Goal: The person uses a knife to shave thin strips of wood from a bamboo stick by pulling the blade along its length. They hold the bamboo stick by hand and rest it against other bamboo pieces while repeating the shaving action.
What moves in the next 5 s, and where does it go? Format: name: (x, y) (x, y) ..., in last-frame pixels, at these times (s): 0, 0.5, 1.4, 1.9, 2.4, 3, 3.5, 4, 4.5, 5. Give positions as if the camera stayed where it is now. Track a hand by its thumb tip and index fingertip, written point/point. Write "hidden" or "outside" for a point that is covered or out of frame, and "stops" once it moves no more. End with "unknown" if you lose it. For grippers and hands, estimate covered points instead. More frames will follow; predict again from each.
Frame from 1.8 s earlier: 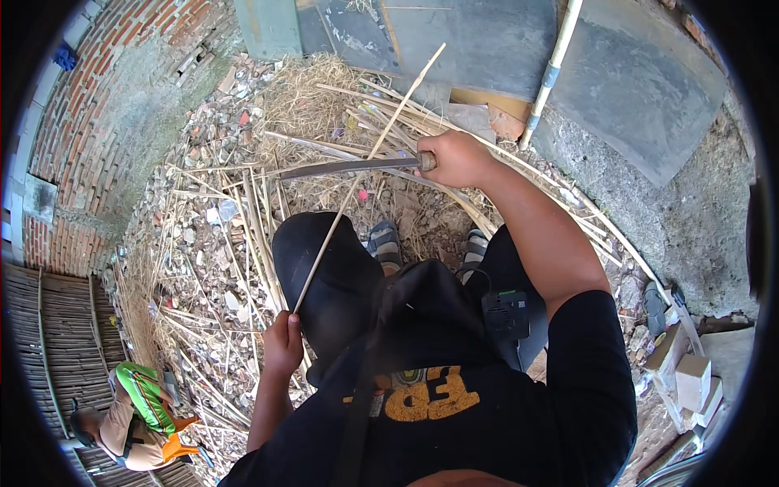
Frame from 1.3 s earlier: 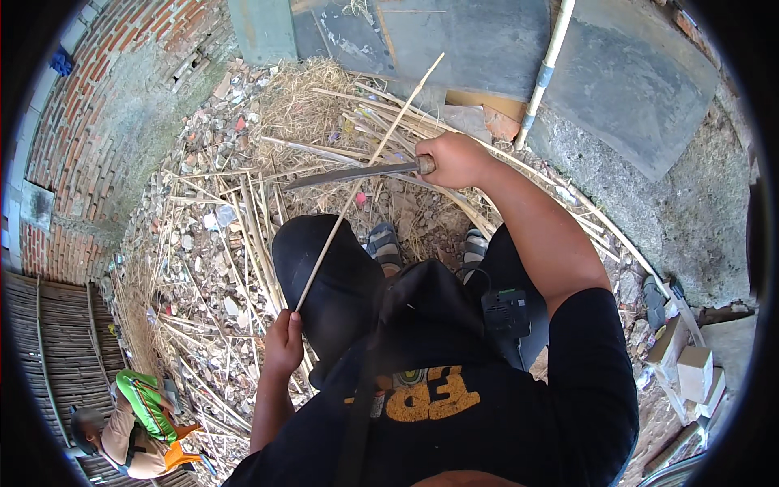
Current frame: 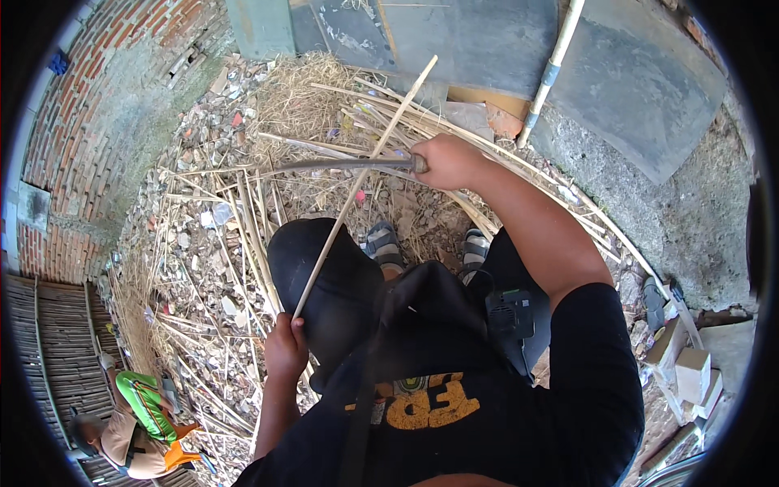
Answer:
long knife with wooden handle: (353, 163) (345, 191) (334, 223) (347, 202) (376, 156) (341, 182) (425, 132) (416, 125) (350, 182) (355, 175)
thin bamboo stick: (340, 220) (338, 229) (335, 233) (343, 239) (338, 227) (333, 225) (344, 236) (330, 254) (337, 237) (340, 226)
left hand: (298, 319)/(293, 324) (300, 322)/(293, 327) (299, 316)/(292, 327) (298, 312)/(289, 326) (295, 309)/(289, 324) (294, 311)/(290, 325) (311, 300)/(305, 310) (310, 303)/(307, 312) (297, 331)/(292, 327) (292, 321)/(295, 328)
right hand: (419, 179)/(422, 166) (412, 195)/(414, 183) (401, 211)/(402, 200) (419, 195)/(416, 187) (412, 179)/(416, 168) (412, 190)/(411, 180) (448, 149)/(451, 133) (440, 149)/(451, 138) (421, 185)/(416, 164) (421, 188)/(425, 169)

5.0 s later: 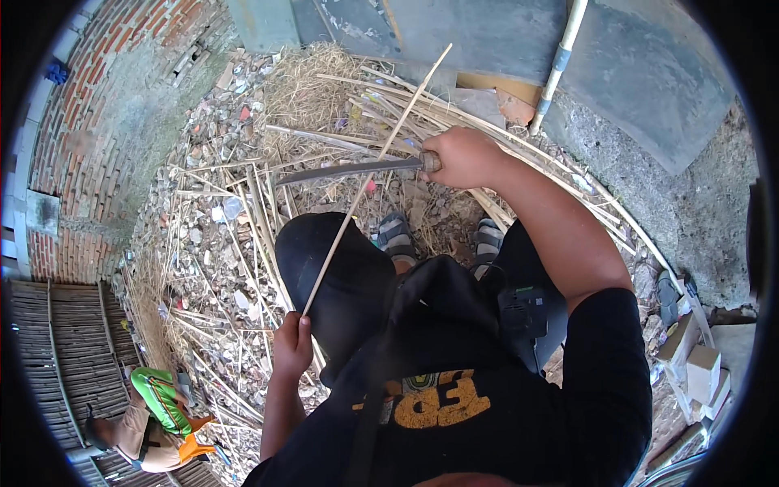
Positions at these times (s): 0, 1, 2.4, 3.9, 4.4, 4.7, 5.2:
long knife with wooden handle: (359, 168) (355, 184) (386, 122) (357, 143) (348, 159) (347, 172) (344, 177)
right hand: (428, 180)/(432, 160) (429, 183)/(430, 168) (425, 155)/(425, 142) (419, 167)/(424, 154) (415, 176)/(417, 166) (419, 183)/(423, 171) (420, 181)/(420, 172)

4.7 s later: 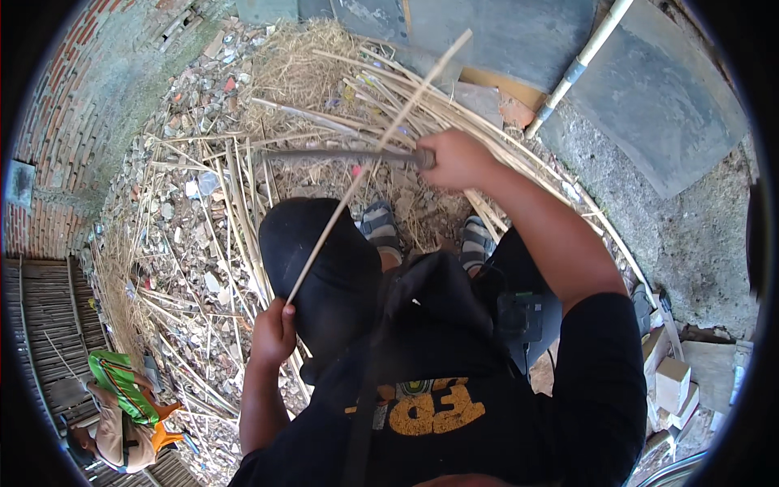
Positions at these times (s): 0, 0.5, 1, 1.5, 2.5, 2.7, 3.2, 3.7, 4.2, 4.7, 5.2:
long knife with wooden handle: (348, 155) (344, 160) (344, 152) (339, 181) (347, 139) (346, 158) (372, 125) (379, 108) (344, 170) (353, 152) (364, 129)
right hand: (425, 176)/(429, 164) (426, 174)/(426, 165) (424, 177)/(422, 162) (423, 185)/(414, 171) (426, 164)/(421, 154) (426, 171)/(421, 162) (440, 155)/(438, 145) (441, 146)/(439, 135) (425, 173)/(421, 161) (428, 169)/(428, 160) (426, 158)/(429, 149)

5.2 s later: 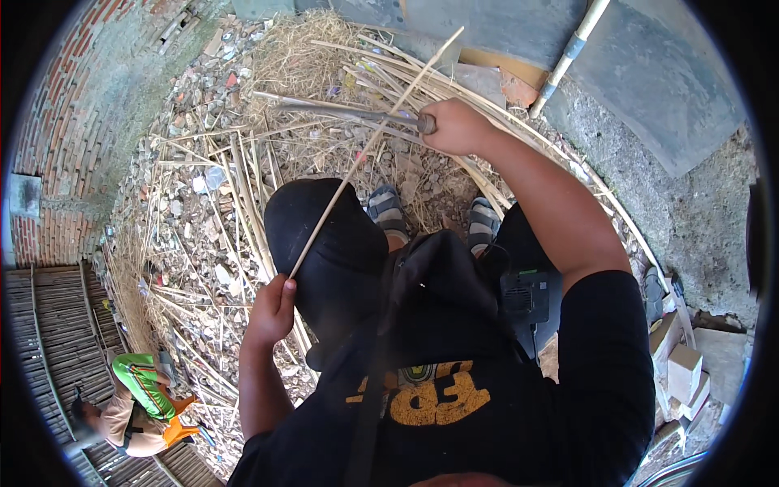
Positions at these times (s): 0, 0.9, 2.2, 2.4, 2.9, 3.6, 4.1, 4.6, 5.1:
long knife with wooden handle: (358, 113) (355, 107) (356, 138) (356, 129) (357, 134) (358, 120) (361, 113) (350, 127) (362, 110)
thin bamboo stick: (340, 190) (329, 190) (333, 196) (330, 196) (318, 189) (328, 195) stops
left hand: (291, 281)/(287, 298) (292, 282)/(287, 299) (288, 297)/(288, 302) (284, 299)/(284, 300) (281, 294)/(279, 288) (288, 293)/(284, 304) (289, 289)/(283, 304) stops
right hand: (422, 138)/(425, 129) (431, 133)/(424, 122) (439, 143)/(430, 133) (441, 137)/(434, 124) (440, 140)/(432, 129) (437, 134)/(432, 119) stops

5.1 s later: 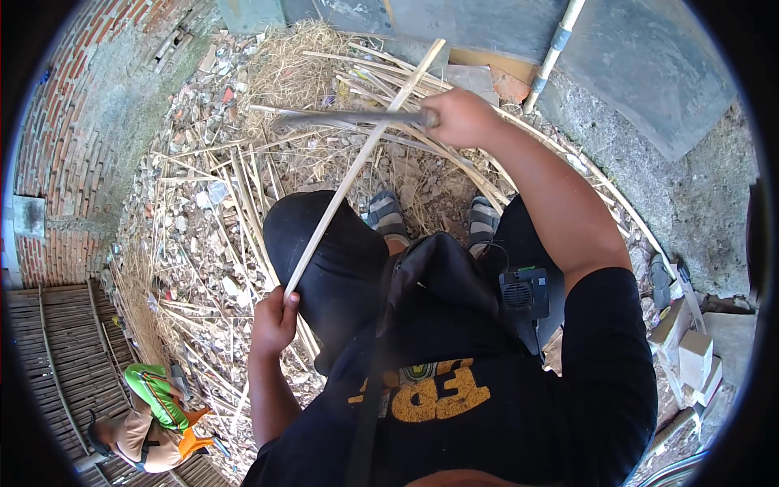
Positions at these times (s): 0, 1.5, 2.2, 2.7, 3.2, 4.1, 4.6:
long knife with wooden handle: (358, 117) (347, 139) (388, 96) (416, 77) (398, 77) (374, 95) (356, 131)
right hand: (429, 133)/(428, 120) (419, 151)/(421, 138) (428, 128)/(430, 115) (451, 107)/(452, 96) (449, 114)/(451, 99) (442, 121)/(442, 105) (436, 132)/(432, 121)

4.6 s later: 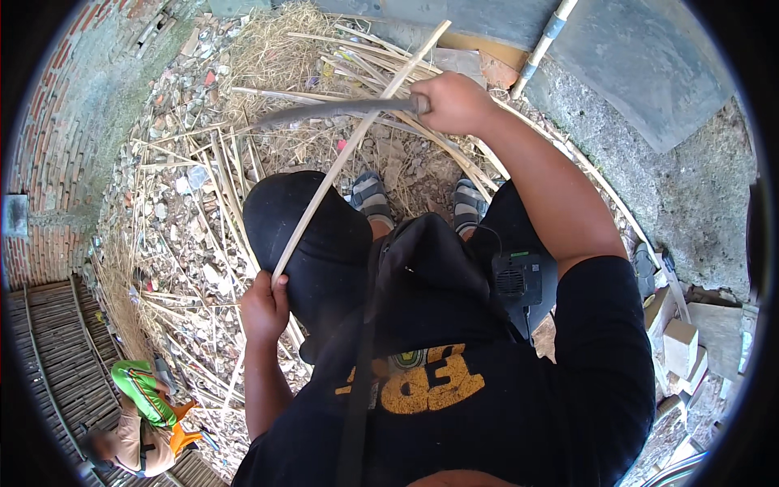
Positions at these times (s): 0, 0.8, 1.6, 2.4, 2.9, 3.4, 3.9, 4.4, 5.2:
long knife with wooden handle: (344, 107) (380, 36) (343, 103) (332, 109) (366, 80) (348, 94) (327, 134) (344, 91) (333, 108)
right hand: (427, 110)/(424, 100) (437, 81)/(438, 65) (421, 116)/(415, 99) (411, 127)/(408, 117) (429, 103)/(429, 93) (421, 116)/(417, 104) (410, 132)/(408, 122) (418, 111)/(415, 100) (420, 121)/(412, 110)

